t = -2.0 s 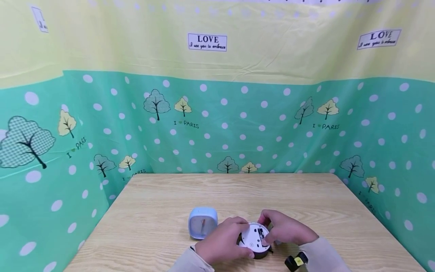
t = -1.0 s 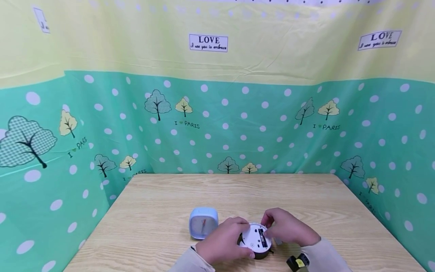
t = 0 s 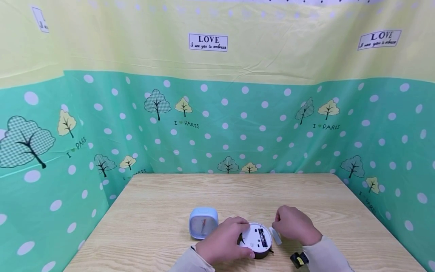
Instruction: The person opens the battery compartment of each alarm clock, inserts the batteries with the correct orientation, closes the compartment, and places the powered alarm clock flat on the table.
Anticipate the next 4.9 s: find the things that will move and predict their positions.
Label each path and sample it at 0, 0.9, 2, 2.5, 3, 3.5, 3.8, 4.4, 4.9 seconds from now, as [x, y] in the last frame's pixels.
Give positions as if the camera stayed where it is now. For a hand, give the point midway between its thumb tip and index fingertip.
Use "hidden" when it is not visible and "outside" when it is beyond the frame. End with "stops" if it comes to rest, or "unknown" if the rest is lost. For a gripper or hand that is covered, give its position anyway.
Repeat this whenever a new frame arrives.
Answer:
white battery cover: [276, 236] [276, 235] [277, 233] [275, 230] [274, 228] [273, 229] [272, 231] [269, 234] [267, 235]
right hand: [278, 230] [278, 235] [278, 233] [279, 232] [276, 231] [275, 232] [274, 233] [272, 236] [269, 237]

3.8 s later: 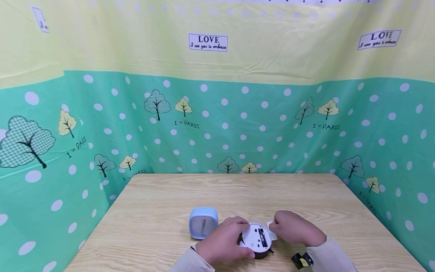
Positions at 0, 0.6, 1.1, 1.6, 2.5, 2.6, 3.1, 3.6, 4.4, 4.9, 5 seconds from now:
white battery cover: [272, 231] [269, 234] [267, 235] [265, 235] stops
right hand: [274, 233] [272, 236] [269, 237] [269, 237] stops

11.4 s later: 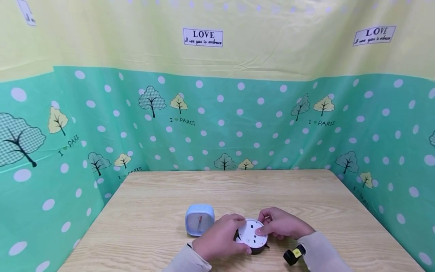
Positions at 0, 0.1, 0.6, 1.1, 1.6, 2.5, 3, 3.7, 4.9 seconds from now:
black twin-bell alarm clock: [252, 236] [252, 236] [252, 237] [252, 237] [252, 236] [251, 233] [250, 232] [247, 229] [243, 227]
white battery cover: [260, 234] [259, 234] [259, 233] [259, 233] [259, 233] [258, 228] [257, 226] [253, 224] hidden
left hand: [248, 240] [248, 240] [243, 244] [234, 241] [231, 246] [234, 243] [238, 239] [239, 231] [239, 222]
right hand: [256, 231] [256, 231] [256, 227] [262, 224] stops

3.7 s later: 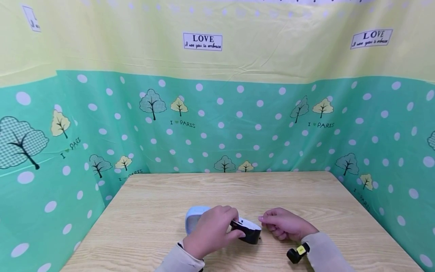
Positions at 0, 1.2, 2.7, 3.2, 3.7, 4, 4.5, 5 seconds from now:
black twin-bell alarm clock: [246, 230] [243, 228] [241, 227] stops
left hand: [239, 232] [238, 223] [234, 217] [233, 214] [232, 212] stops

